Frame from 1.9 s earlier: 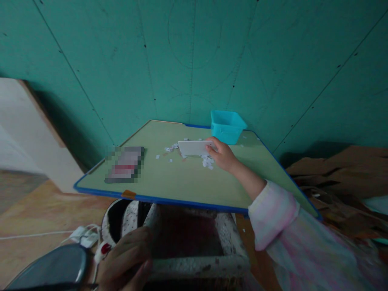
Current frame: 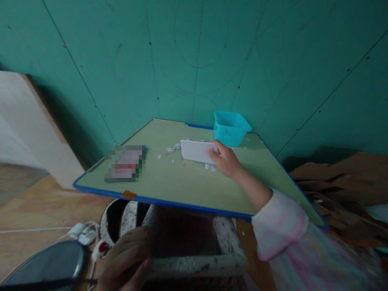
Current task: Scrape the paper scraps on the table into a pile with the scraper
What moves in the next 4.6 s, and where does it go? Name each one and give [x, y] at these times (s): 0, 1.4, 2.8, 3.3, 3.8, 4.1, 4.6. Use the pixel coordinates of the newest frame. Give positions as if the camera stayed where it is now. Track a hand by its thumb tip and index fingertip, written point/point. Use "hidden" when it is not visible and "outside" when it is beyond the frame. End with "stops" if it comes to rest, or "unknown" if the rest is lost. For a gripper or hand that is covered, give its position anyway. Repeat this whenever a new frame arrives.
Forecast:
white plastic scraper: [198, 151] [192, 162] [186, 184] [188, 163] [199, 153] [203, 151] [202, 152]
pile of paper scraps: [179, 148] [201, 147] [201, 147] [201, 147] [201, 147] [179, 147] [179, 147]
wicker basket with floral lining: hidden [193, 249] [190, 237] [191, 237] [187, 238] stops
right hand: [209, 150]/[207, 147] [203, 161]/[203, 158] [199, 183]/[197, 179] [203, 164]/[202, 158] [208, 152]/[210, 150] [211, 149]/[213, 149] [212, 149]/[213, 148]

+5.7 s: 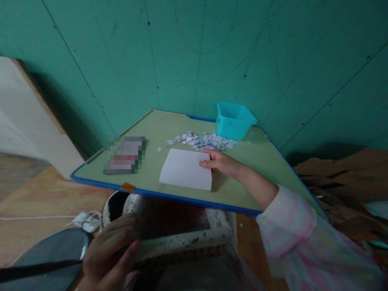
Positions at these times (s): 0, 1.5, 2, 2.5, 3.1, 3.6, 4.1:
white plastic scraper: [187, 169] [203, 150] [210, 145] [222, 135] [218, 139] [217, 137] [216, 136]
pile of paper scraps: [203, 141] [182, 139] [189, 139] [197, 141] [197, 141] [199, 139] [205, 139]
wicker basket with floral lining: hidden [180, 229] [180, 230] [178, 230] [181, 230] [187, 229] hidden
right hand: [199, 165]/[197, 160] [211, 147]/[212, 147] [219, 143]/[220, 143] [230, 135]/[231, 133] [226, 138]/[227, 138] [226, 138]/[225, 137] [224, 138]/[224, 137]

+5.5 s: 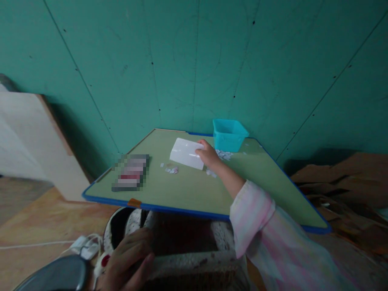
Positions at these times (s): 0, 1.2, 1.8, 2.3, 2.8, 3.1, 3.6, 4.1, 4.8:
white plastic scraper: [187, 154] [182, 174] [189, 180] [185, 177] [196, 176] [212, 192] [205, 195] stops
wicker basket with floral lining: [188, 244] [188, 240] [189, 243] [189, 242] [186, 243] [191, 243] [195, 252] [194, 259] [194, 263]
left hand: [147, 257]/[153, 251] [151, 250]/[151, 263] [151, 255]/[155, 267] [151, 256]/[155, 267] [149, 259]/[152, 270] [154, 270]/[159, 280] [164, 281]/[168, 289] [161, 286]/outside [159, 289]/outside
right hand: [197, 151]/[194, 146] [194, 167]/[190, 161] [199, 170]/[196, 165] [197, 171]/[194, 166] [207, 171]/[205, 164] [225, 185]/[225, 183] [213, 203]/[210, 200] [196, 247]/[195, 252] [191, 245]/[189, 252]

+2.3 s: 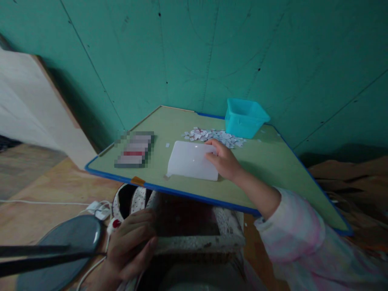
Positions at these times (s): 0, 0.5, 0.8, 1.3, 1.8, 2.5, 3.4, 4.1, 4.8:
white plastic scraper: [193, 160] [205, 160] [221, 179] [216, 181] stops
wicker basket with floral lining: [194, 227] [191, 228] [196, 229] [201, 240] [198, 246] [198, 249] [200, 241] [200, 248] [200, 250]
left hand: [154, 236]/[157, 248] [152, 239]/[155, 251] [157, 250]/[161, 260] [167, 264]/[170, 271] [163, 267]/[170, 276] [162, 268]/[168, 281] [161, 267]/[168, 279] [166, 268]/[169, 279] [167, 266]/[167, 275]
right hand: [207, 155]/[203, 149] [218, 156]/[216, 149] [235, 173]/[235, 171] [222, 191]/[218, 187] [199, 229]/[197, 233] [194, 226]/[191, 232] [221, 153]/[218, 152] [187, 229]/[184, 234] [189, 238]/[187, 238]

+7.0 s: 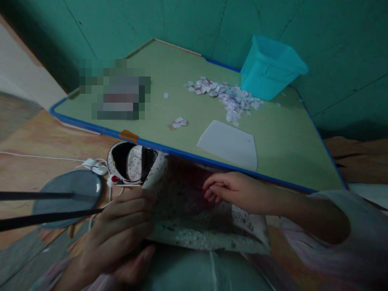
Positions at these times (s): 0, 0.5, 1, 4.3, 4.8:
white plastic scraper: [228, 144] [228, 144] [228, 144] [225, 116] [206, 119]
wicker basket with floral lining: hidden hidden [202, 204] hidden [181, 186]
right hand: [211, 190]/[203, 194] [214, 195]/[203, 190] [206, 198]/[198, 198] [236, 102]/[233, 100] [213, 103]/[210, 104]

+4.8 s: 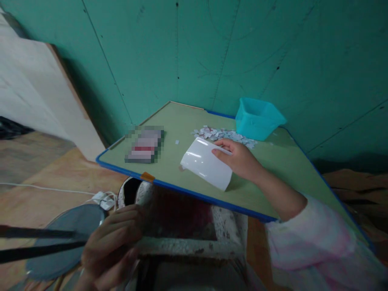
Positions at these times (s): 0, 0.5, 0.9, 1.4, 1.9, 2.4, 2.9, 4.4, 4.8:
white plastic scraper: [207, 163] [213, 158] [214, 161] [201, 172] [202, 175] [228, 134] [216, 141] [217, 159] [220, 161]
wicker basket with floral lining: [187, 226] [189, 226] [190, 230] [193, 228] [196, 223] [195, 226] [194, 225] [198, 226] [200, 229]
left hand: [143, 244]/[142, 250] [145, 238]/[145, 250] [148, 243]/[147, 255] [148, 235]/[152, 245] [154, 232]/[154, 243] [154, 238]/[157, 246] [151, 235]/[157, 244] [155, 235]/[158, 246] [156, 237]/[158, 251]
right hand: [212, 151]/[210, 150] [220, 146]/[219, 143] [220, 148]/[217, 147] [206, 159]/[203, 158] [211, 170]/[201, 156] [240, 132]/[241, 124] [228, 135]/[225, 130] [228, 151]/[223, 146] [230, 153]/[225, 147]

